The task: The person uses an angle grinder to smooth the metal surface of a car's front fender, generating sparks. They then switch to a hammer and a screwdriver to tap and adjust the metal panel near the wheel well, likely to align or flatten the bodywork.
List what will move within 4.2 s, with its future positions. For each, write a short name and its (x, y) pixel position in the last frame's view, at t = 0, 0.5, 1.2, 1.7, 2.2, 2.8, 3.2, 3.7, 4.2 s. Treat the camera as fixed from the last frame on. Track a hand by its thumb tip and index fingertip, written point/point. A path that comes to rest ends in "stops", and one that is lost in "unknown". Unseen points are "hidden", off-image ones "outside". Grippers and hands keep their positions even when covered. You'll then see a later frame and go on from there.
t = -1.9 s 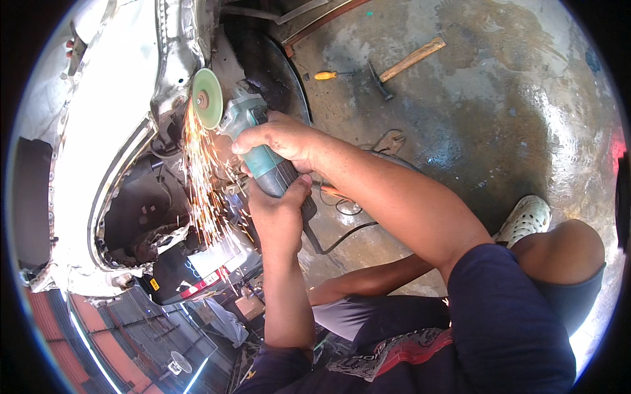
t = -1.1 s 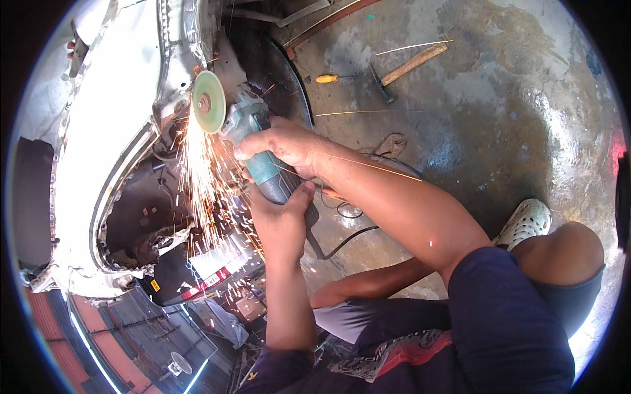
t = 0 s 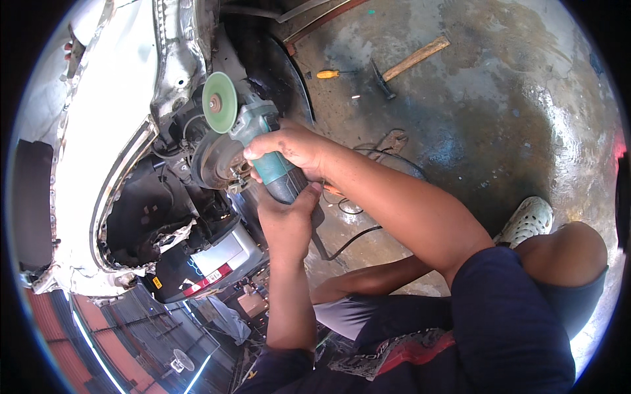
teal angle grinder with green disc: (263, 145) (256, 144) (255, 143) (254, 140) (254, 143) (263, 140) (257, 142) (260, 140) (277, 145)
left hand: (311, 186)/(292, 178) (307, 184)/(287, 177) (305, 183)/(285, 178) (303, 182)/(286, 177) (304, 183)/(286, 179) (312, 181)/(294, 175) (309, 183)/(290, 178) (311, 179)/(296, 174) (317, 191)/(306, 181)
right hand: (247, 154)/(245, 152) (242, 154)/(241, 154) (238, 152)/(235, 151) (237, 148)/(235, 147) (238, 154)/(235, 149) (248, 148)/(247, 147) (242, 153)/(242, 152) (244, 150)/(245, 147) (259, 154)/(257, 143)

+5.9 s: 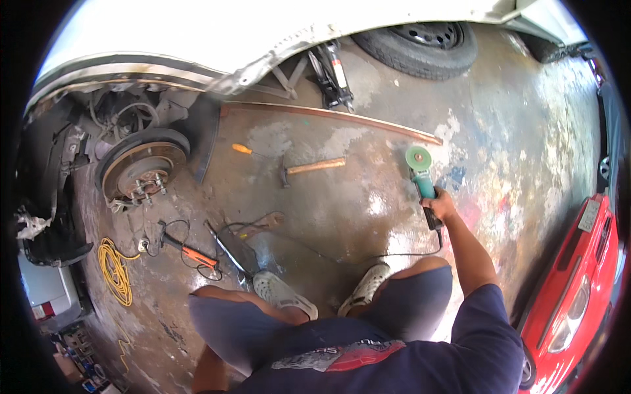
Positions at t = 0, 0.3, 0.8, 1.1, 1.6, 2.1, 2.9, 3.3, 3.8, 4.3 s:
teal angle grinder with green disc: (424, 183) (402, 183) (422, 185) (424, 192) (424, 192) (424, 192) (435, 148) hidden (538, 102) outside
left hand: (220, 305)/(226, 311) (241, 292)/(248, 296) (174, 252)/(177, 246) (307, 323)/(342, 307) (392, 367)/(439, 370) (235, 325)/(250, 297) (374, 230)/(356, 187) (455, 221)/(436, 148) (427, 220)/(425, 168) (444, 166)/(421, 116)
right hand: (425, 201)/(429, 192) (413, 201)/(421, 190) (413, 204)/(428, 190) (400, 248)/(410, 243) (396, 252)/(406, 247) (413, 223)/(427, 212) (392, 166)/(395, 160) (505, 120)/(464, 95) (495, 132)/(452, 124) (438, 82)/(448, 75)

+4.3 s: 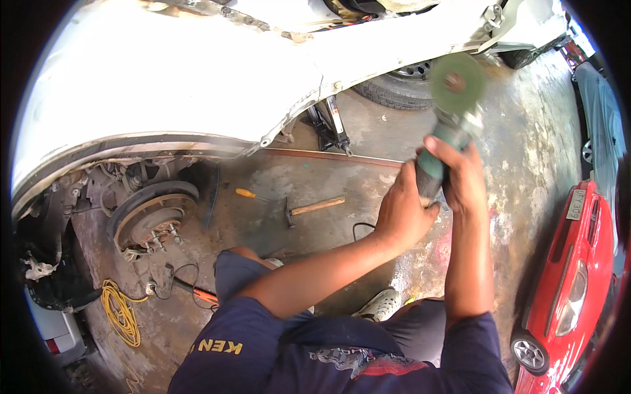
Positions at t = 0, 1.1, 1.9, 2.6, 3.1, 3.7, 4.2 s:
teal angle grinder with green disc: (442, 143) (324, 85) (326, 86) (322, 80) (318, 74) (321, 72) (326, 73)
left hand: (435, 203)/(413, 165) (419, 135)/(380, 117) (419, 134)/(382, 118) (416, 134)/(379, 113) (415, 134)/(381, 111) (411, 132)/(383, 110) (419, 137)/(396, 115)
right hand: (427, 143)/(434, 129) (352, 82)/(359, 78) (353, 83)/(358, 76) (351, 84)/(357, 71) (350, 86)/(359, 75) stops

